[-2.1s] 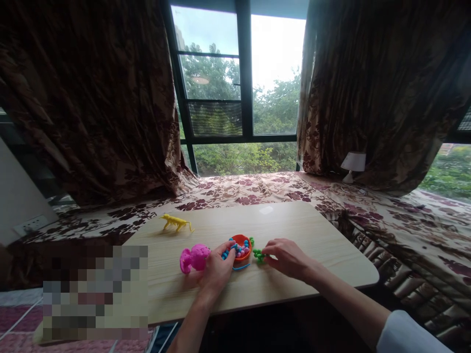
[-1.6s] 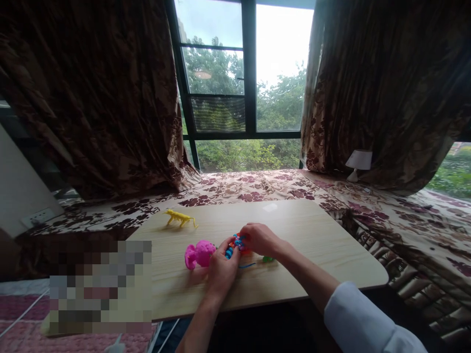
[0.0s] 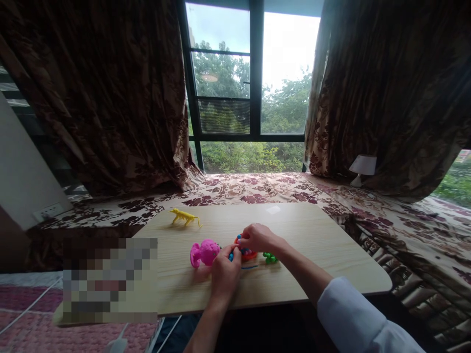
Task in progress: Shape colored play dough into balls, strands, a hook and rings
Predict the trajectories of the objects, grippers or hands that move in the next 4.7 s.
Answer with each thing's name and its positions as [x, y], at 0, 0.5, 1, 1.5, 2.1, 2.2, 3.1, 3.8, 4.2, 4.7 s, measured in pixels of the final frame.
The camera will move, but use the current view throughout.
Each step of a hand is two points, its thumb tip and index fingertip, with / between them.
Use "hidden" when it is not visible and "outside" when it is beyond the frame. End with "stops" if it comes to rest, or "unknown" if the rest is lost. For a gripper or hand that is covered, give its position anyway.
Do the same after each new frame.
blue play dough balls and strand: [231, 257] [230, 263] [231, 268] [232, 266] [236, 256] [236, 256] [234, 255] [230, 256] [232, 262] [232, 265]
left hand: [240, 248]/[242, 245] [232, 245]/[230, 237] [234, 246]/[235, 243] [229, 245]/[235, 253] [247, 251]/[247, 249] [246, 250]/[246, 249] [246, 248]/[245, 248] [241, 248]/[240, 245] [238, 247]/[238, 241] [235, 247]/[235, 240]
right hand: [242, 241]/[245, 245] [241, 235]/[236, 239] [242, 240]/[239, 242] [235, 245]/[232, 244] [258, 246]/[256, 250] [257, 245]/[257, 249] [255, 240]/[251, 239] [245, 239]/[241, 236] [247, 236]/[243, 234] [242, 246]/[237, 245]

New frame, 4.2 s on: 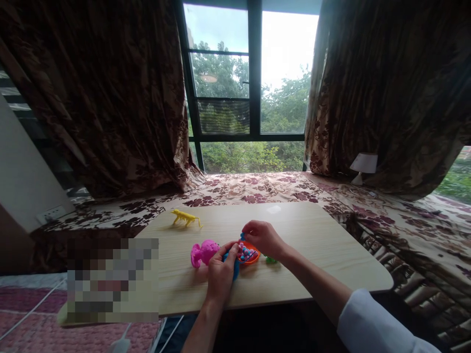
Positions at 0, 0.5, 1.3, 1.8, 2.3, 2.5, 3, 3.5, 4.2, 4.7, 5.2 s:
blue play dough balls and strand: [233, 262] [232, 265] [227, 259] [232, 256] [232, 256] [232, 256] [231, 259] [228, 260] [231, 255] [234, 255] [215, 230]
left hand: [239, 247]/[238, 241] [236, 247]/[235, 240] [231, 247]/[228, 242] [240, 250]/[238, 246] [240, 250]/[239, 246] [241, 250]/[240, 248] [240, 249]/[235, 238] [234, 247]/[230, 243] [242, 249]/[239, 246] [236, 233]/[237, 233] [211, 211]/[215, 220]
right hand: [247, 236]/[243, 234] [243, 246]/[238, 245] [256, 240]/[248, 240] [253, 243]/[247, 245] [251, 247]/[247, 246] [253, 239]/[249, 238] [242, 243]/[239, 242] [252, 243]/[245, 246] [250, 241]/[247, 245] [245, 237]/[238, 240] [267, 237]/[261, 229]

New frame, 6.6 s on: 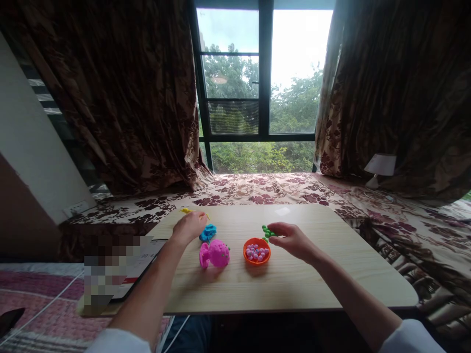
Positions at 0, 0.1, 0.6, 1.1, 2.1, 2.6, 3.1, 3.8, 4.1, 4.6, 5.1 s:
green play dough bead cluster: [269, 231] [264, 233] [252, 240] [240, 230] [251, 227] [249, 216] [244, 223] [237, 232] stops
small green play dough piece: [266, 240] [266, 240] [266, 240] [266, 240] [273, 227] hidden hidden hidden hidden hidden hidden
left hand: [210, 217]/[210, 220] [224, 218]/[225, 220] [252, 245]/[251, 232] [247, 232]/[244, 222] [258, 230]/[257, 227] [254, 205]/[255, 208] [253, 220]/[250, 220] [246, 244]/[250, 235] [244, 250]/[246, 236] [246, 254]/[243, 234] [246, 254]/[241, 234]
right hand: [268, 240]/[265, 228] [265, 240]/[261, 227] [265, 241]/[261, 238] [269, 232]/[262, 227] [277, 229]/[273, 224] [259, 215]/[255, 209] [253, 247]/[253, 245] [248, 249]/[250, 244] [247, 249]/[248, 245] [250, 247]/[251, 246] [249, 247]/[254, 247]

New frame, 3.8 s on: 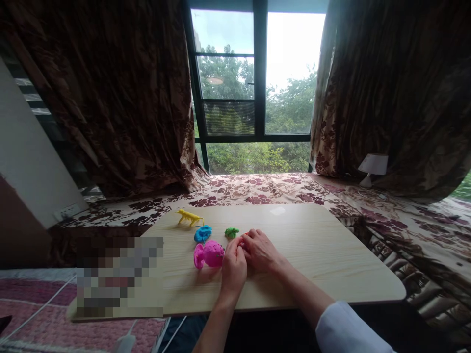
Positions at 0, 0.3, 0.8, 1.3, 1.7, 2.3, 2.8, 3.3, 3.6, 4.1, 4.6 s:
orange play dough bowl: [243, 245] [240, 245] [244, 246] [245, 248] [246, 247] [252, 246] [257, 245] [261, 247] [258, 248] stops
light pink play dough beads: hidden hidden hidden hidden hidden hidden hidden [259, 254] [243, 243] [231, 244] [241, 246]
left hand: [240, 244]/[243, 235] [237, 250]/[240, 236] [240, 254]/[237, 234] [240, 254]/[235, 234] [241, 254]/[236, 235] [243, 255]/[245, 241] [249, 253]/[253, 245] [254, 258]/[256, 248] [242, 236]/[245, 230] [237, 232]/[237, 233] [244, 235]/[243, 233]
right hand: [241, 250]/[244, 244] [241, 250]/[242, 245] [244, 247]/[245, 246] [243, 247]/[247, 247] [245, 249]/[248, 248] [246, 245]/[248, 246] [257, 230]/[254, 232] [271, 218]/[267, 221] [261, 215]/[255, 220] [243, 217]/[234, 219] [250, 204]/[243, 201]

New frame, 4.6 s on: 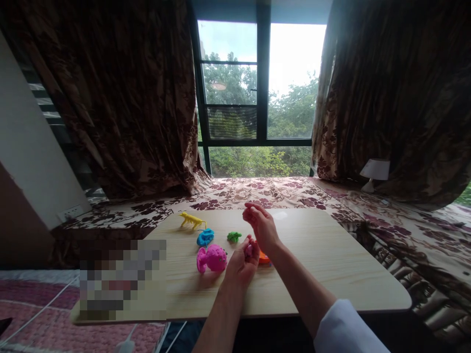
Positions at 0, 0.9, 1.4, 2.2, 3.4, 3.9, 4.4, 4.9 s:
orange play dough bowl: [263, 257] [273, 247] [272, 247] [273, 250] [273, 250] [273, 250] [273, 250] hidden
light pink play dough beads: [249, 250] [265, 254] [269, 258] [271, 255] [274, 258] [252, 256] [242, 257] [244, 254]
left hand: [248, 239]/[247, 236] [268, 260]/[269, 254] [270, 261]/[270, 261] [268, 262]/[268, 262] [266, 261]/[267, 260] [250, 239]/[255, 246] [246, 248]/[245, 240] [247, 239]/[252, 243]
right hand: [255, 208]/[247, 205] [274, 263]/[272, 258] [277, 264]/[275, 262] [281, 254]/[275, 253] [293, 240]/[288, 241] [256, 248]/[254, 248] [265, 242]/[259, 243] [265, 255]/[261, 252]

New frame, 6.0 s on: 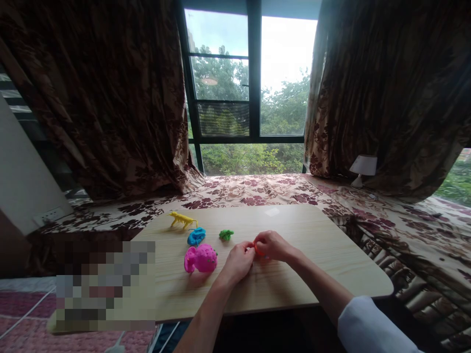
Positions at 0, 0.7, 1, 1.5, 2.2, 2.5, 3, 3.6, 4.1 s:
light pink play dough beads: hidden [239, 259] [252, 260] [249, 255] [245, 249] [243, 246] hidden hidden [209, 227]
left hand: [255, 250]/[258, 252] [245, 245]/[247, 242] [254, 241]/[257, 250] [266, 244]/[269, 249] [228, 232]/[229, 249] [235, 233]/[246, 234] [226, 239]/[233, 235] [185, 240]/[186, 238] [198, 250]/[197, 243]
right hand: [260, 245]/[254, 248] [268, 251]/[268, 252] [270, 260]/[273, 258] [276, 245]/[274, 247] [263, 242]/[253, 240] [251, 247]/[243, 239] [255, 212]/[254, 228] [213, 224]/[210, 217] [212, 221]/[207, 216]

